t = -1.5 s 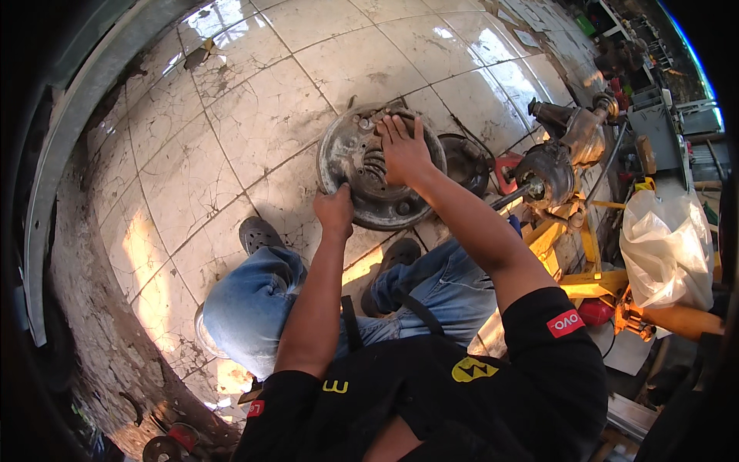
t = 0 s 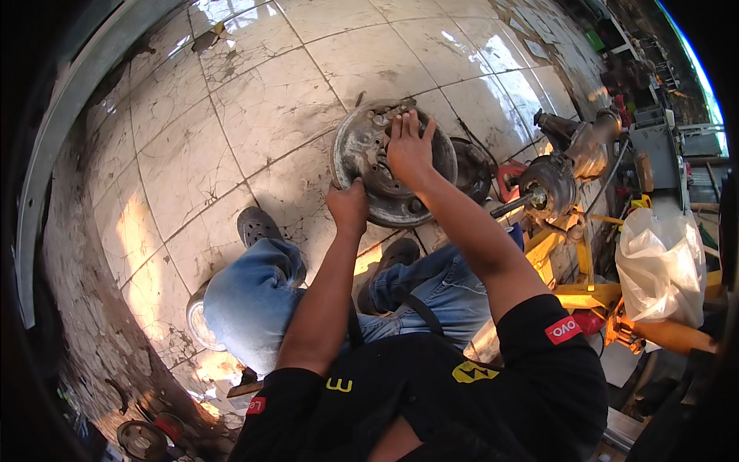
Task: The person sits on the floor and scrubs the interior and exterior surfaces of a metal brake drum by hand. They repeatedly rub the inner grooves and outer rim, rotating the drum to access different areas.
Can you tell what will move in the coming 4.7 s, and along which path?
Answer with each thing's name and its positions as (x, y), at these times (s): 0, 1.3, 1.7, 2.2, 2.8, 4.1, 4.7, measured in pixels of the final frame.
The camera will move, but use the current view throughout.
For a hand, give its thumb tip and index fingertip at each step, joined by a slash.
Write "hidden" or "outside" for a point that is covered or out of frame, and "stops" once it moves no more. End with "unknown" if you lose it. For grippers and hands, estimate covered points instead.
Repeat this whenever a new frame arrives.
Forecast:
round metal brake drum plate: (394, 166) (385, 168) (382, 164) (382, 165) (375, 167) stops
brown sandpaper piece: (408, 117) (423, 129) (430, 154) (428, 156) (416, 130) (423, 133) (426, 135)
left hand: (357, 179)/(349, 176) (345, 176)/(340, 175) (346, 171)/(338, 171) (344, 172)/(335, 171) (335, 173)/(325, 171) stops
right hand: (394, 149)/(398, 119) (422, 158)/(413, 122) (432, 174)/(420, 144) (435, 170)/(421, 144) (420, 166)/(405, 133) (418, 163)/(404, 134) (433, 162)/(421, 128)

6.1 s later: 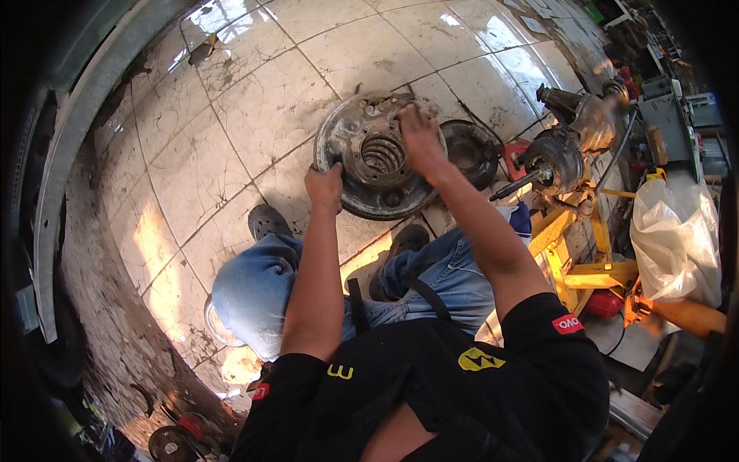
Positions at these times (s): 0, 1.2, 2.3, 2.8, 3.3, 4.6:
brown sandpaper piece: (409, 113) (378, 145) (420, 116) (415, 116) (418, 121) (422, 132)
right hand: (410, 145)/(400, 110) (406, 159)/(385, 130) (418, 121)/(417, 110) (416, 121)/(417, 105) (424, 129)/(427, 124) (423, 131)/(425, 128)

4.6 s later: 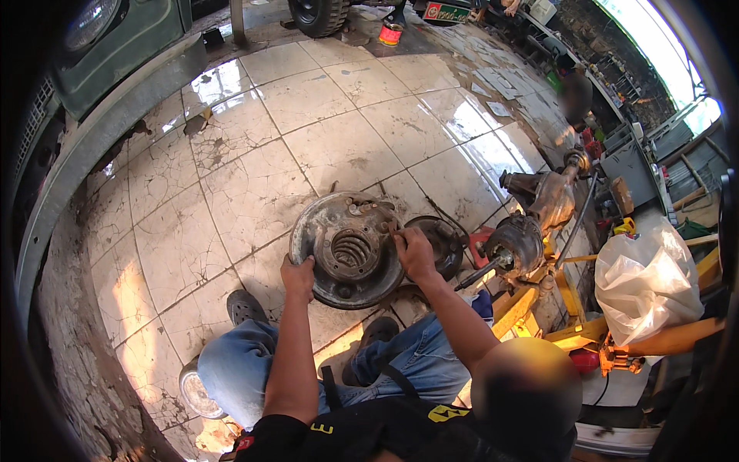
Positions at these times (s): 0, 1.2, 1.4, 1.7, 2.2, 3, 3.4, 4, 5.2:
brown sandpaper piece: (397, 232) (413, 210) (382, 218) (399, 218) (359, 225) (337, 242) (331, 250) (329, 243) (375, 250)
left hand: (313, 256)/(305, 251) (318, 255)/(311, 253) (320, 256)/(312, 253) (318, 256)/(310, 253) (319, 257)/(310, 254) (284, 249)/(321, 240) (276, 254)/(318, 242) (276, 252)/(319, 239) (294, 243)/(312, 245)
right hand: (398, 232)/(400, 229) (404, 229)/(412, 222) (384, 233)/(390, 217) (379, 236)/(385, 216) (353, 241)/(356, 223) (331, 277)/(334, 244) (328, 287)/(326, 255) (326, 275)/(327, 246) (362, 289)/(376, 255)

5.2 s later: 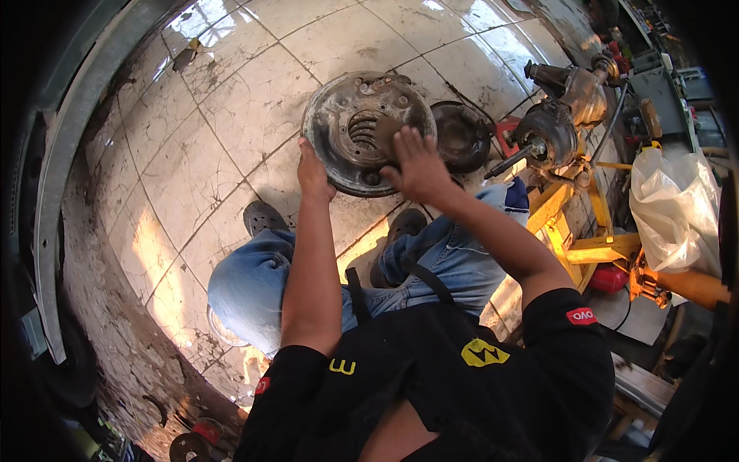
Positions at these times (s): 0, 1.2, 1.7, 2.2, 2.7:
brown sandpaper piece: (390, 134) (397, 140) (391, 145) (376, 158) (397, 133)

